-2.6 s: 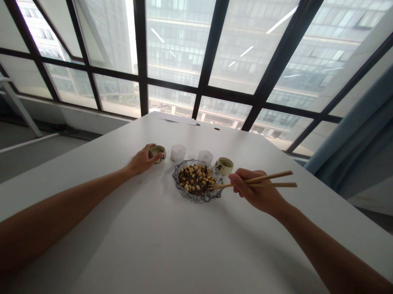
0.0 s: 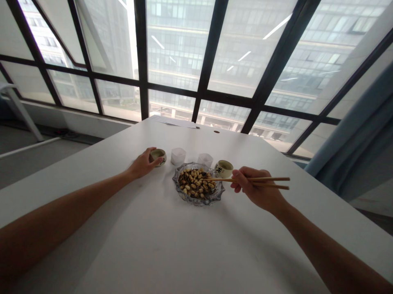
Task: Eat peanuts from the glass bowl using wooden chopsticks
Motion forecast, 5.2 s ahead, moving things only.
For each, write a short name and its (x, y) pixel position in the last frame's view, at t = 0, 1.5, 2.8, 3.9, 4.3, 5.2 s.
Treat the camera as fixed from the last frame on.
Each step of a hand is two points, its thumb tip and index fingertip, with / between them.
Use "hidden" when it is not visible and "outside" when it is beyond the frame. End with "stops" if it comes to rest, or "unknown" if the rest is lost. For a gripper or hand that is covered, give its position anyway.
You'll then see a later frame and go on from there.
pair of wooden chopsticks: (247, 181) (235, 186) (235, 186) (233, 190) (230, 190) (253, 169)
left hand: (162, 158)/(156, 149) (162, 158)/(157, 148) (166, 169)/(164, 153) (163, 158)/(155, 148) (184, 160)/(179, 145) (204, 158)/(199, 143)
right hand: (231, 172)/(233, 186) (223, 179)/(223, 189) (224, 179)/(224, 193) (222, 186)/(221, 194) (221, 187)/(219, 194) (249, 161)/(241, 166)

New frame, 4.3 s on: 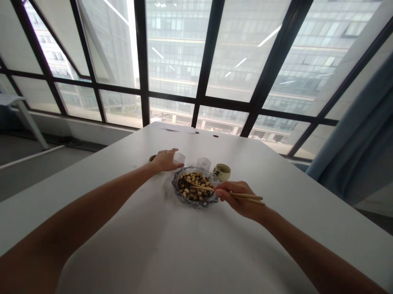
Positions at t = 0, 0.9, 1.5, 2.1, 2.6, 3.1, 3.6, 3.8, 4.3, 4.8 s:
pair of wooden chopsticks: (226, 192) (248, 172) (250, 174) (257, 175) (231, 182) (233, 184) (247, 177) (244, 180) stops
frosted translucent cup: (203, 165) (203, 165) (208, 157) (204, 164) stops
left hand: (183, 165)/(178, 150) (203, 162)/(197, 147) (205, 165)/(214, 147) (207, 165)/(205, 153) (170, 159)/(168, 157) (165, 161)/(160, 152) stops
right hand: (217, 190)/(216, 197) (243, 164)/(237, 170) (245, 165)/(239, 171) (251, 158)/(243, 177) (224, 174)/(220, 182) (228, 170)/(225, 185) (239, 165)/(233, 177) (233, 169)/(230, 181) (228, 174)/(229, 188) (233, 170)/(229, 182)

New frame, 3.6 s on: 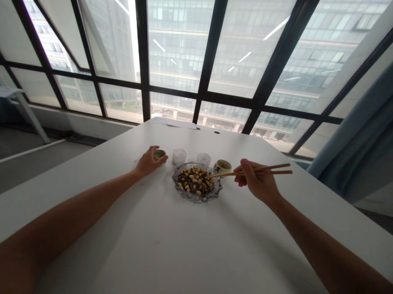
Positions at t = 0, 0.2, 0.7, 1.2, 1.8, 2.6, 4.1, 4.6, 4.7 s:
pair of wooden chopsticks: (249, 172) (245, 175) (241, 177) (243, 176) (242, 176) (245, 188) (268, 165) stops
left hand: (167, 156)/(159, 148) (167, 156)/(159, 148) (167, 157)/(159, 148) (167, 157)/(159, 148) (166, 156)/(159, 148) (170, 167)/(167, 151) (201, 156)/(197, 142) (221, 180)/(225, 163) (220, 180)/(227, 164)
right hand: (241, 160)/(234, 173) (234, 164)/(231, 177) (229, 169)/(230, 183) (234, 165)/(230, 178) (233, 166)/(229, 178) (233, 185)/(227, 186) (262, 153)/(251, 162) (260, 155)/(253, 167) (260, 156)/(253, 168)

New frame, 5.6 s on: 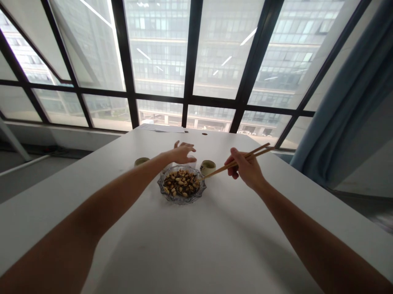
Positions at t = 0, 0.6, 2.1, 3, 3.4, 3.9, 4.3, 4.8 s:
pair of wooden chopsticks: (238, 162) (216, 175) (219, 187) (216, 190) (215, 192) (217, 189) (222, 181) (245, 170)
left hand: (196, 161)/(196, 153) (153, 163)/(150, 155) (153, 163)/(146, 155) (158, 175)/(155, 159) (158, 174)/(154, 159) (157, 174)/(154, 158) (155, 171)/(149, 155) (176, 158)/(171, 148)
right hand: (230, 146)/(227, 165) (211, 163)/(212, 176) (210, 176)/(211, 189) (205, 186)/(207, 194) (204, 188)/(206, 196) (210, 182)/(209, 190) (221, 171)/(216, 181) (237, 162)/(233, 169)

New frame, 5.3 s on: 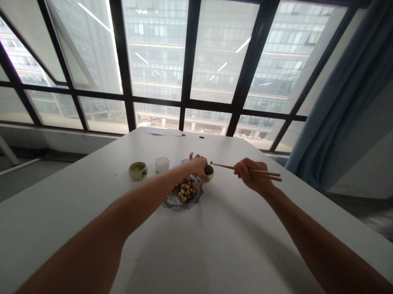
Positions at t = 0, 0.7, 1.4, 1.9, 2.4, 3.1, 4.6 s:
pair of wooden chopsticks: (246, 170) (243, 167) (211, 173) (221, 169) (217, 173) (215, 172) (212, 174)
left hand: (210, 182)/(207, 166) (210, 182)/(208, 166) (152, 158)/(153, 156) (146, 165)/(143, 162) stops
right hand: (236, 162)/(237, 173) (233, 158)/(233, 170) (202, 161)/(205, 176) (205, 161)/(211, 175) (199, 167)/(208, 180) stops

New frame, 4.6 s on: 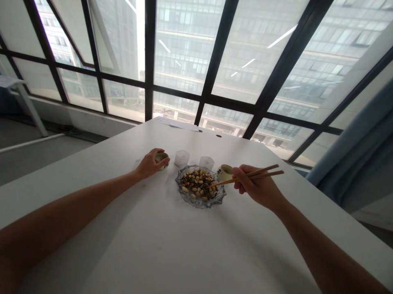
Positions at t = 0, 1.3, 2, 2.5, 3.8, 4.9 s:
pair of wooden chopsticks: (247, 178) (249, 175) (268, 165) (279, 163) (266, 172) (241, 199)
left hand: (169, 158)/(164, 152) (172, 171)/(170, 153) (169, 164)/(162, 151) (230, 179)/(229, 164) (202, 156)/(204, 151) (171, 159)/(165, 152)
right hand: (231, 167)/(235, 182) (237, 163)/(237, 177) (264, 149)/(256, 165) (272, 148)/(265, 162) (255, 155)/(249, 177) (230, 190)/(230, 199)

